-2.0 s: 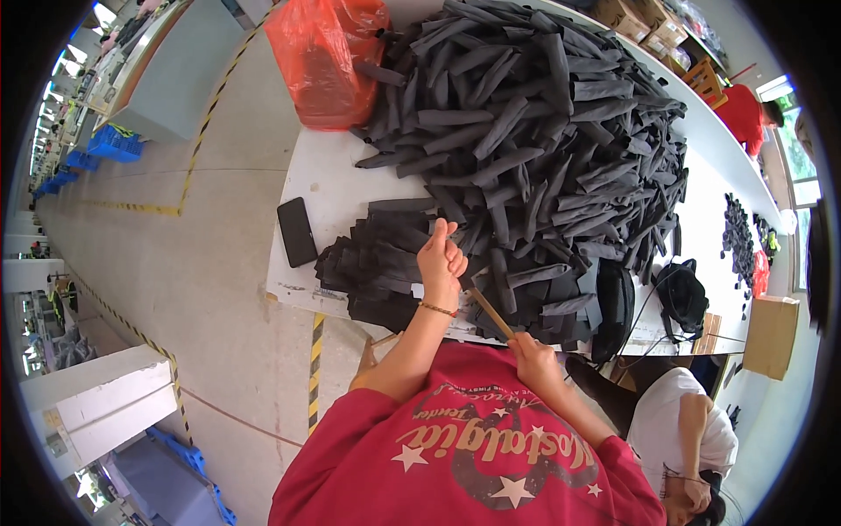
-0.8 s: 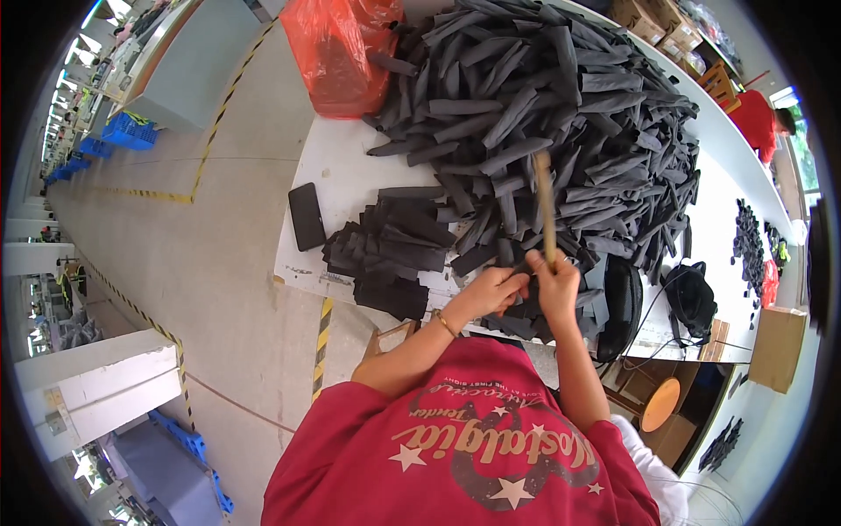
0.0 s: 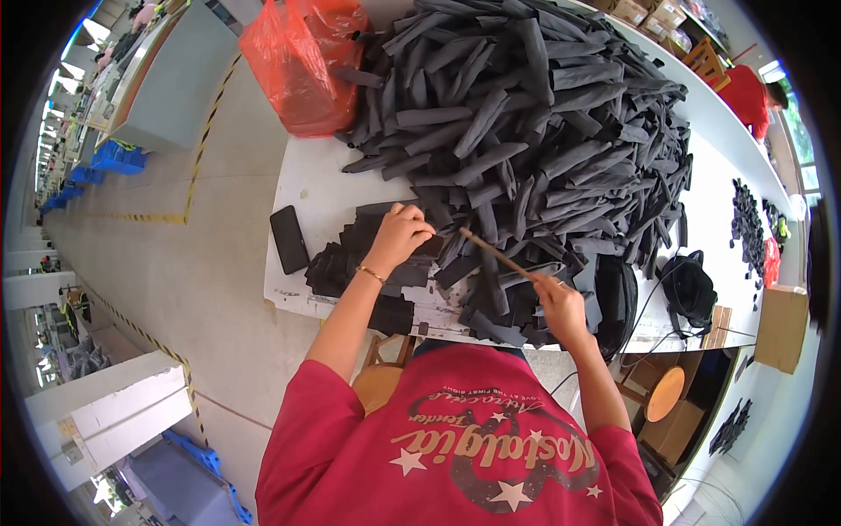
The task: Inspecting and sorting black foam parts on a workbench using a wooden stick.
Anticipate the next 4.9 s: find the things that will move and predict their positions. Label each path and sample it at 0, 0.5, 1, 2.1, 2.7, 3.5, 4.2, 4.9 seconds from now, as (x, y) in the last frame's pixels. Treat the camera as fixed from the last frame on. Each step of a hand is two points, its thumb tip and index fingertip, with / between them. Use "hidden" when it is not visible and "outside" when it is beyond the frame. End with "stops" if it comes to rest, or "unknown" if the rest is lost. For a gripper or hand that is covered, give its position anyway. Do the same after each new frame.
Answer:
wooden stick: (502, 258) (480, 259) (450, 281) (518, 188) (624, 129) (455, 239) (467, 307) (437, 202)
black foam sleeve: (423, 245) (472, 258) (426, 261) (512, 261) hidden hidden hidden hidden
black foam sleeve: hidden hidden hidden hidden (396, 257) (469, 252) (435, 272) (470, 257)
left hand: (428, 237)/(431, 234) (467, 255)/(469, 247) (408, 223)/(424, 230) (508, 277)/(504, 293) (427, 250)/(422, 247) (465, 260)/(462, 250) (395, 221)/(410, 236) (472, 263)/(473, 271)
right hand: (542, 282)/(540, 272) (502, 277)/(500, 265) (474, 301)/(476, 299) (528, 239)/(533, 250) (607, 169)/(621, 163) (487, 271)/(484, 257) (488, 339)/(496, 341) (474, 241)/(483, 245)

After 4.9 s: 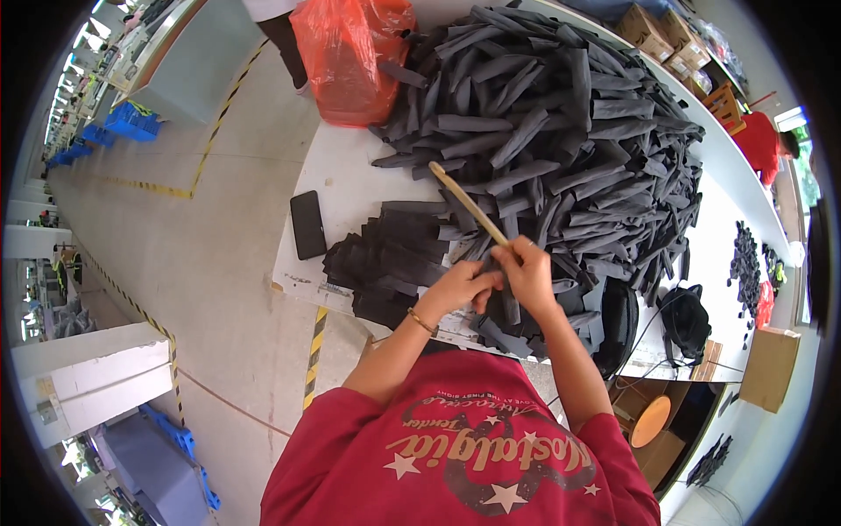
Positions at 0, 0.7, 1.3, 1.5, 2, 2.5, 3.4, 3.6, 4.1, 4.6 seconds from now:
wooden stick: (470, 206) (561, 139) (492, 260) (491, 259) (469, 250) (444, 280) (454, 209) (458, 263) (477, 301) (491, 165)
black foam sleeve: hidden (414, 242) (423, 230) (425, 231) (462, 244) (368, 217) (445, 213) (424, 223) (427, 242) (493, 233)
left hand: (496, 270)/(494, 278) (434, 246)/(433, 239) (422, 232)/(426, 214) (422, 233)/(429, 214) (458, 238)/(451, 208) (383, 201)/(390, 216) (457, 212)/(464, 222) (431, 206)/(439, 215) (398, 195)/(410, 206) (490, 229)/(488, 248)
right hand: (501, 249)/(508, 254) (563, 195)/(579, 177) (529, 283)/(528, 273) (527, 279)/(525, 271) (483, 272)/(484, 263) (475, 319)/(477, 320) (476, 263)/(480, 267) (469, 284)/(473, 287) (498, 340)/(502, 331) (502, 209)/(506, 212)

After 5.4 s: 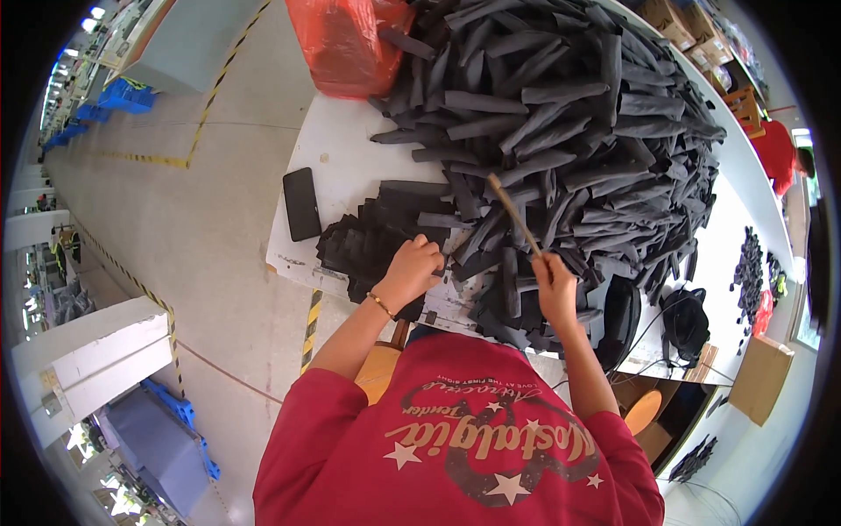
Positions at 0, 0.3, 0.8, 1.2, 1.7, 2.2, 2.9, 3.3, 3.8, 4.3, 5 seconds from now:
wooden stick: (516, 218) (493, 277) (489, 282) (456, 273) (463, 301) (483, 293) (584, 148) (565, 122) (468, 303) (468, 312) (468, 315)
black foam sleeve: (418, 260) (429, 260) (431, 256) (447, 267) (436, 270) (449, 265) (525, 253) hidden hidden hidden hidden
left hand: (435, 272)/(435, 269) (433, 271)/(432, 267) (436, 263)/(437, 254) (433, 254)/(422, 230) (412, 219)/(426, 224) (405, 213)/(426, 221) (504, 297)/(503, 309) (420, 319)/(418, 313) (404, 311)/(405, 306) stops
right hand: (537, 262)/(539, 259) (525, 300)/(526, 293) (529, 308)/(530, 300) (478, 301)/(474, 295) (484, 333)/(487, 332) (497, 332)/(511, 315) (563, 198)/(562, 199) (571, 185)/(584, 170) (509, 320)/(508, 313) (509, 330)/(507, 322) (510, 334)/(509, 327)

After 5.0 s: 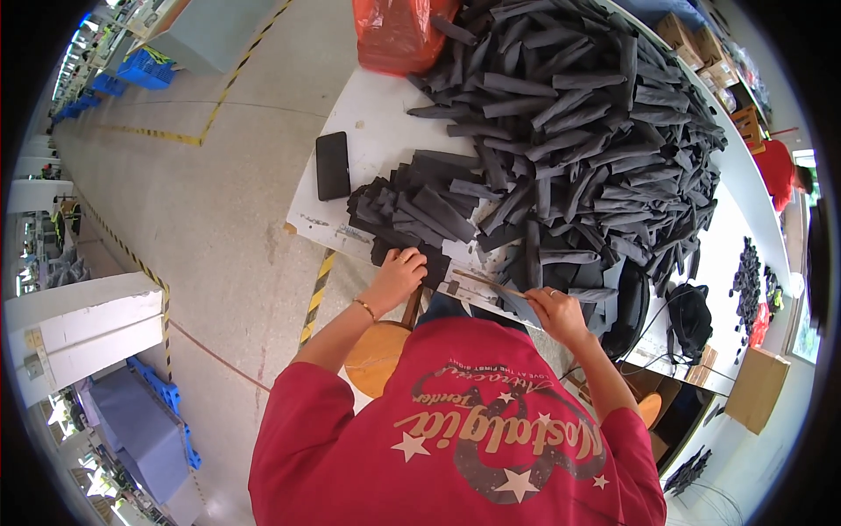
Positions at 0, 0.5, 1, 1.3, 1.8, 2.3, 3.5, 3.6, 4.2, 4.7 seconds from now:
wooden stick: (491, 283) (491, 284) (457, 251) (465, 218) (486, 267) (537, 267) (551, 208) (559, 192) (499, 134) (674, 14)
black foam sleeve: (418, 259) (431, 268) (455, 249) (466, 221) (468, 230) (455, 189) (531, 226) (529, 213) (517, 185) (603, 50)
left hand: (423, 278)/(423, 273) (433, 271)/(431, 268) (464, 235)/(466, 219) (469, 215)/(478, 213) (459, 190)/(462, 202) (426, 143)/(450, 150) (527, 213)/(520, 209) (530, 215)/(524, 210) (533, 203)/(518, 191) (544, 202)/(538, 222)
right hand: (532, 303)/(532, 296) (531, 304)/(530, 297) (488, 290)/(487, 278) (491, 267)/(494, 259) (500, 301)/(505, 306) (555, 321)/(562, 325) (534, 247)/(544, 239) (538, 233)/(547, 226) (533, 177)/(535, 176) (641, 31)/(632, 41)

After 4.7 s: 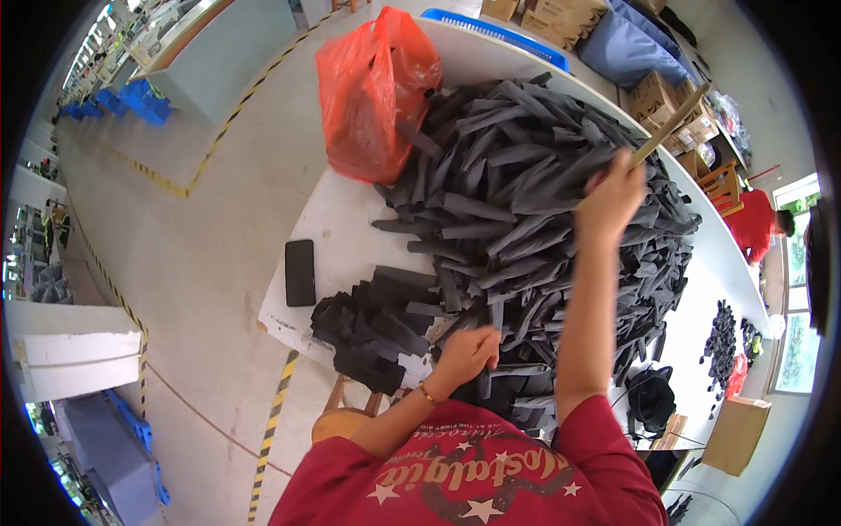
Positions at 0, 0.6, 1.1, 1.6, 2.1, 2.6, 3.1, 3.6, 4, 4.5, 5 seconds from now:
wooden stick: (668, 128) (526, 264) (472, 361) (457, 361) (442, 361) (487, 367) (513, 267) (722, 177) (503, 313) (460, 311) (420, 309)
black foam sleeve: hidden (405, 337) (414, 330) (452, 352) (425, 344) (440, 342) (496, 346) (625, 190) hidden hidden hidden
black foam sleeve: hidden hidden hidden hidden hidden hidden hidden hidden (406, 328) (452, 349) (414, 310)
left hand: (495, 333)/(488, 349) (425, 351)/(427, 348) (423, 337)/(423, 332) (460, 358)/(455, 337) (412, 314)/(423, 319) (406, 301)/(420, 311) (494, 355)/(494, 353) (446, 367)/(444, 363) (414, 334)/(411, 333) (451, 343)/(452, 332) (424, 309)/(433, 309)
right hand: (625, 153)/(613, 163) (540, 315)/(542, 306) (509, 386)/(507, 376) (471, 364)/(464, 351) (453, 381)/(453, 381) (472, 388)/(484, 380) (506, 326)/(505, 330) (682, 186)/(668, 186) (535, 333)/(532, 323) (480, 354)/(478, 345) (447, 351)/(453, 358)

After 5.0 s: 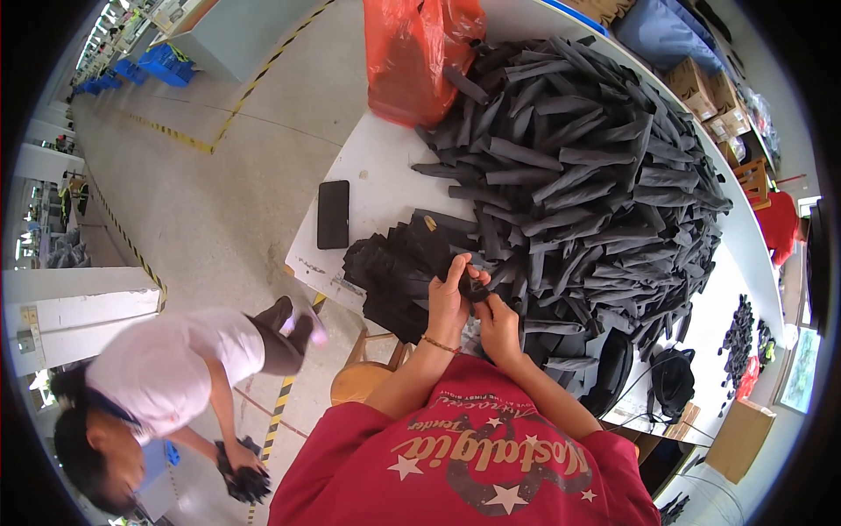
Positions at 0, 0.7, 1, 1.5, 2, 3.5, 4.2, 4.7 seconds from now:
wooden stick: (453, 258) (511, 263) (500, 224) (740, 162) (542, 236) (464, 259) (480, 315) (483, 317)
black foam sleeve: (449, 256) (483, 276) (516, 267) (698, 148) (669, 177) stops
black foam sleeve: hidden hidden hidden hidden (427, 293) (462, 254) (458, 283) (457, 268)
left hand: (459, 256)/(468, 257) (453, 227)/(461, 233) (520, 273)/(519, 279) (520, 329)/(515, 336) (443, 306)/(444, 292) (465, 258)/(473, 254) (446, 233)/(453, 243) (462, 244)/(475, 261)
right hand: (480, 304)/(485, 311) (503, 291)/(510, 288) (524, 257)/(527, 256) (739, 157)/(726, 164) (565, 283)/(568, 276) (485, 307)/(490, 308) (498, 341)/(501, 339) (500, 347)/(500, 349)

